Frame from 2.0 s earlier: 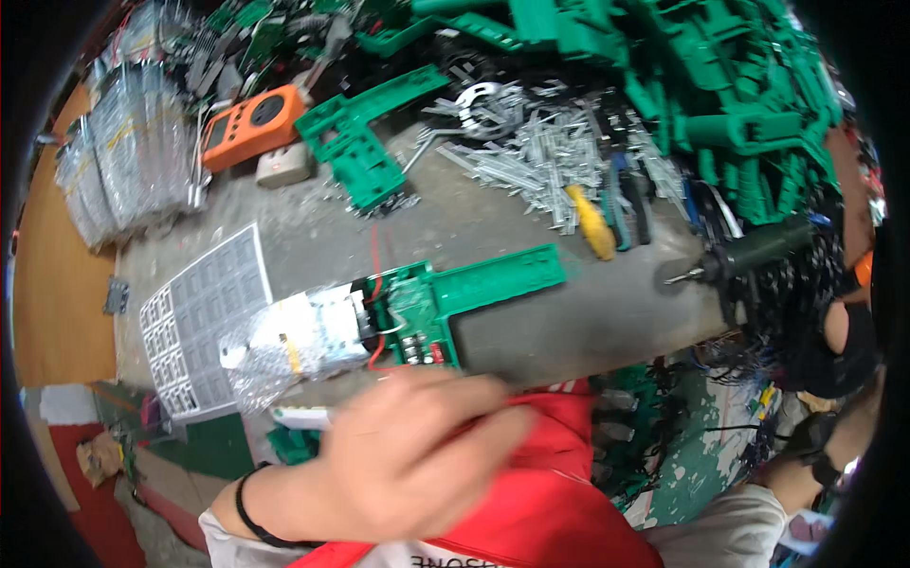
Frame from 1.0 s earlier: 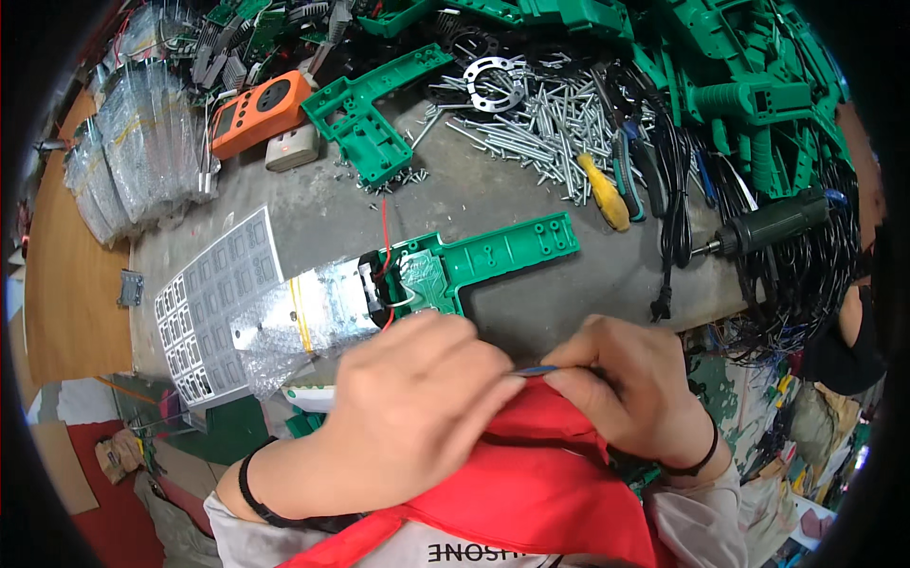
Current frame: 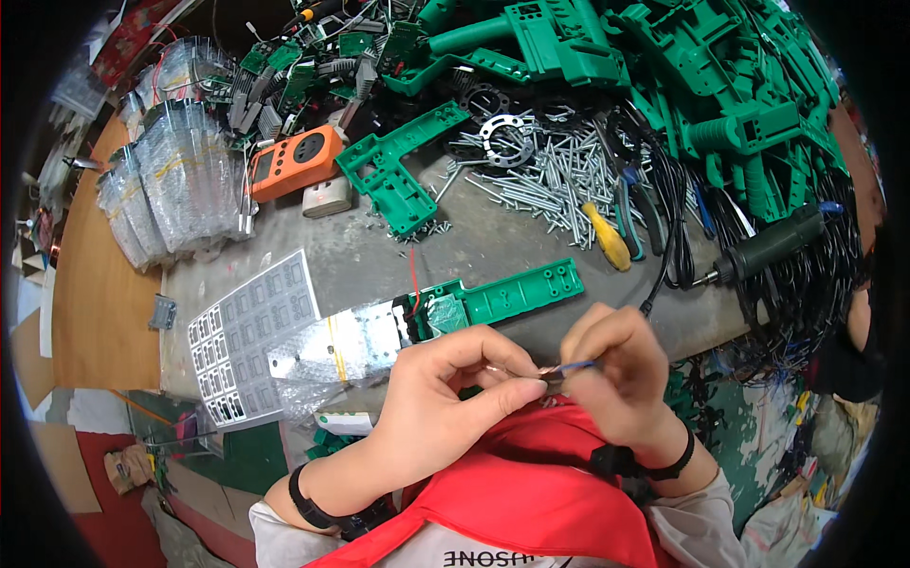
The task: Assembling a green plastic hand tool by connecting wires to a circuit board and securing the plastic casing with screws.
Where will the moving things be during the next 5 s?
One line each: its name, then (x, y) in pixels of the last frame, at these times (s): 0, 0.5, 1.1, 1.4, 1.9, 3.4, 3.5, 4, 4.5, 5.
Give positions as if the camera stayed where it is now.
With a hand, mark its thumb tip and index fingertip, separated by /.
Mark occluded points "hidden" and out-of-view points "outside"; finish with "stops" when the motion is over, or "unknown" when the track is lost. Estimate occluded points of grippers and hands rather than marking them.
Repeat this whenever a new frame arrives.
green tool body with metal heating plate: (415, 322) (415, 322) (415, 322) (415, 322) (415, 322) (456, 360) (454, 359) (446, 356) (450, 354) (438, 360)
black power cord: (648, 304) (634, 311) (610, 315) (614, 309) (619, 302) (622, 300) (599, 319) (592, 313) (616, 293) (591, 234)
dark electric screwdriver: (768, 244) (768, 244) (768, 244) (768, 244) (768, 244) (768, 244) (768, 244) (781, 237) (621, 339) (396, 358)
left hand: (536, 392)/(526, 376) (483, 381)/(490, 362) (450, 337)/(469, 320) (459, 343)/(478, 334) (433, 342)/(431, 338) (464, 340)/(461, 324) (460, 340)/(457, 324) (469, 337)/(461, 323) (480, 333)/(473, 321) (477, 327)/(475, 319)
right hand: (554, 382)/(573, 360) (523, 386)/(549, 380) (507, 371)/(517, 366) (510, 360)/(517, 364) (511, 350)/(530, 340) (497, 332)/(511, 320) (571, 296)/(574, 252) (779, 222)/(811, 225) (765, 429)/(728, 102) (439, 517)/(429, 281)

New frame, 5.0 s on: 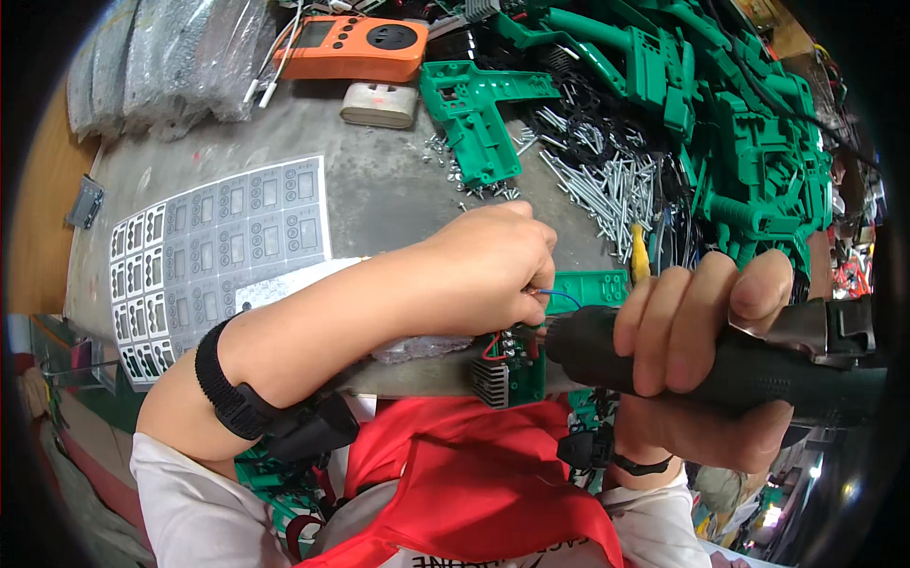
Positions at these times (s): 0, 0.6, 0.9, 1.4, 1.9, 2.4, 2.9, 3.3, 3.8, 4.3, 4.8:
green tool body with metal heating plate: (498, 344) (508, 346) (506, 349) (504, 341) (499, 345) (500, 342) (493, 321) stops
black power cord: (675, 263) (671, 255) (669, 252) (676, 271) (678, 258) (676, 303) (664, 332) (705, 306) (701, 305) (697, 296) (693, 301)
dark electric screwdriver: (711, 358) (721, 348) (723, 356) (738, 367) (736, 367) (748, 345) (738, 313) (753, 309) stops
left hand: (530, 313)/(524, 304) (532, 316)/(526, 305) (533, 316)/(527, 306) (525, 320)/(524, 306) (524, 314)/(520, 305) (515, 320)/(533, 297) (580, 382)/(614, 374) (583, 365)/(574, 346) (555, 317)/(565, 304) (529, 265)/(561, 254) (536, 281)/(560, 249)
right hand: (778, 468)/(757, 296) (770, 472)/(738, 288) (740, 519)/(718, 322) (783, 499)/(761, 297) (620, 474)/(706, 337) (842, 364)/(798, 236) (727, 323)/(754, 315) (511, 284)/(484, 257) (541, 282)/(540, 266) (577, 285)/(581, 269) (573, 277)/(582, 272)

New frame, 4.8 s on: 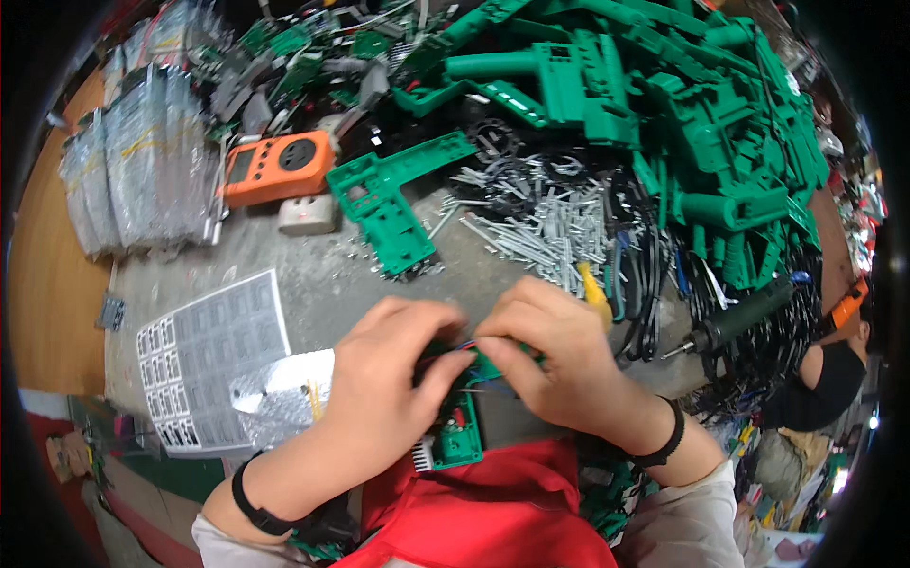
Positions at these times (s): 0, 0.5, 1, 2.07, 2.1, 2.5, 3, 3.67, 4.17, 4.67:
black power cord: (633, 341) (596, 362) (596, 364) (590, 364) (589, 364) (632, 323) (626, 328) (591, 369) (618, 320) (629, 313)
blue-handled snips: (680, 270) (692, 273) (701, 275) (538, 266) (541, 255) (549, 314) (523, 329) (574, 203) (554, 209) (554, 209)
left hand: (451, 352)/(458, 323) (442, 333)/(439, 324) (451, 318)/(450, 311) (449, 320)/(444, 317) (448, 320)/(444, 316) (449, 318)/(440, 319) (446, 315)/(442, 320) (447, 322)/(445, 320) (449, 333)/(451, 324) (453, 342)/(454, 334)
right hand: (486, 342)/(493, 337) (673, 259)/(676, 258) (718, 281)/(718, 265) (544, 278)/(545, 247) (542, 281)/(544, 249) (550, 367)/(540, 352) (538, 333)/(529, 392) (569, 229)/(583, 204) (481, 332)/(497, 328) (482, 342)/(499, 348)

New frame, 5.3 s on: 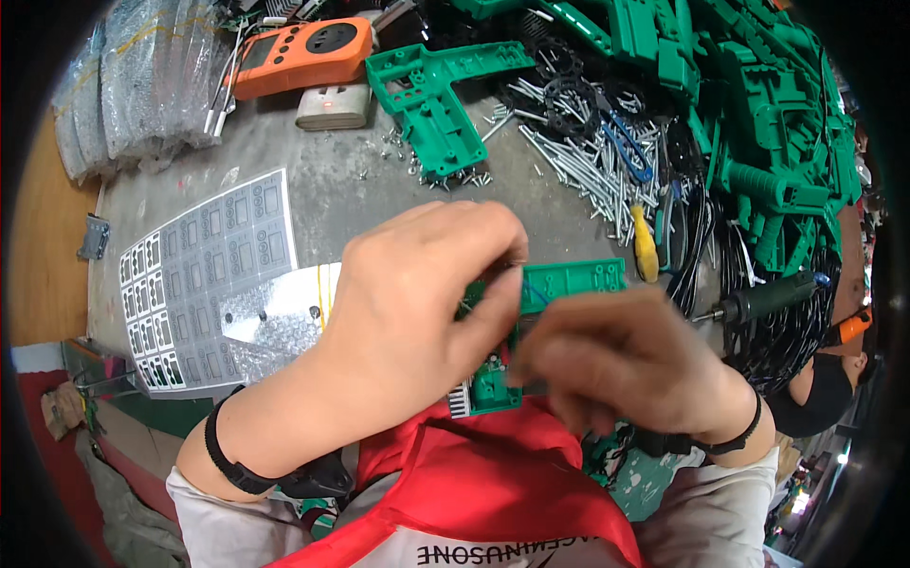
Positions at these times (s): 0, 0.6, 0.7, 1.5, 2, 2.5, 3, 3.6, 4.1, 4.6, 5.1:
green tool body with metal heating plate: (469, 305) (469, 305) (451, 310) (442, 305) (444, 303) (448, 305) (448, 304) (452, 302) (431, 304) (431, 304) (412, 301)
black power cord: (680, 291) (670, 307) (657, 310) (641, 331) stops
dark electric screwdriver: (768, 297) (768, 297) (768, 297) (768, 297) (768, 302) (747, 420) (596, 443) (548, 467) (771, 287) stops
left hand: (493, 286)/(497, 261) (456, 346)/(461, 294) (429, 357)/(413, 243) (400, 359)/(400, 243) (405, 354)/(400, 244) (413, 348)/(412, 248) (416, 347)/(416, 247) (422, 354)/(431, 258) (388, 362)/(386, 280) (450, 409)/(482, 355) (468, 401)/(489, 354)
right hand: (535, 329)/(534, 367) (514, 332)/(521, 333) (517, 335)/(525, 333) (552, 369)/(551, 345) (761, 284)/(794, 283) unknown

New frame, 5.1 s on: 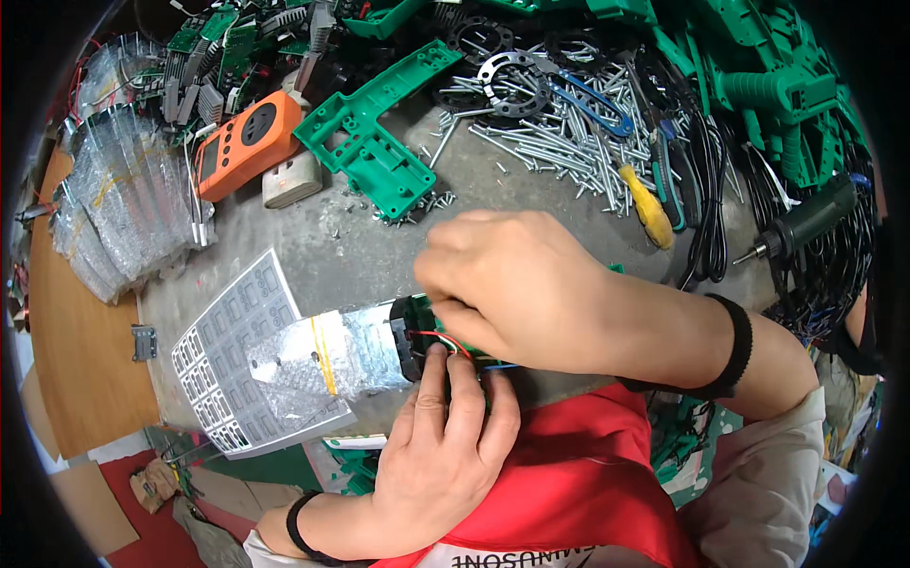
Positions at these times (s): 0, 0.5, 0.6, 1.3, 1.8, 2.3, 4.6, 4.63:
green tool body with metal heating plate: (405, 341) (401, 342) (398, 342) (406, 338) (425, 332) stops
black power cord: (697, 277) (697, 277) (697, 277) (648, 311) (612, 291) (611, 295) (691, 211) (691, 211)
left hand: (486, 420)/(493, 372) (475, 411)/(486, 364) (471, 412)/(485, 365) (475, 391)/(477, 363) (514, 401)/(524, 327) (518, 396)/(539, 315) (527, 384)/(549, 312) (527, 384)/(550, 312)
right hand: (450, 314)/(448, 302) (438, 309)/(436, 294) (438, 311)/(437, 294) (663, 314)/(649, 279) (636, 301)/(640, 279) (635, 298)/(639, 294) (634, 261)/(629, 258) (629, 265)/(622, 259)

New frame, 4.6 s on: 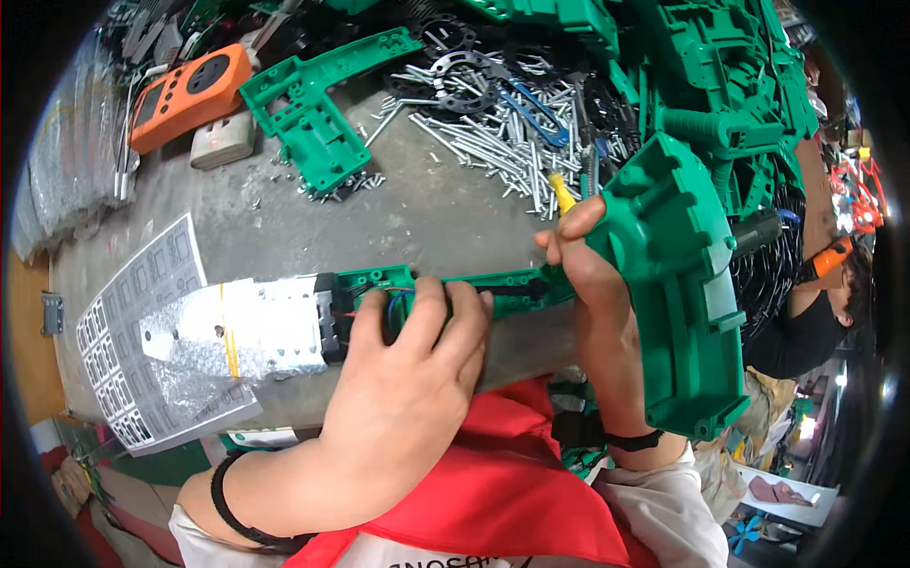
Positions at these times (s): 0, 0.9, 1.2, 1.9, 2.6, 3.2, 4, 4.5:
green tool body with metal heating plate: (344, 315) (346, 311) (346, 298) (335, 301) (328, 338) stops
green plastic casing cover: (671, 270) (423, 326) (418, 293) (432, 326) (418, 323) stops
small silver screw: hidden hidden hidden hidden hidden (414, 228) (389, 256) (373, 275)
left hand: (443, 373)/(470, 300) (372, 431)/(358, 376) (379, 422)/(359, 368) (293, 349)/(257, 252) (366, 258)/(377, 231) (394, 237)/(417, 221) (353, 274)/(371, 260) (335, 263)/(366, 261)
right hand: (556, 256)/(551, 249) (460, 329)/(440, 283) (405, 420)/(402, 412) (327, 308)/(327, 227) (515, 220)/(516, 207) (511, 216)/(496, 185) (546, 268)/(539, 270) (548, 295)/(553, 284)

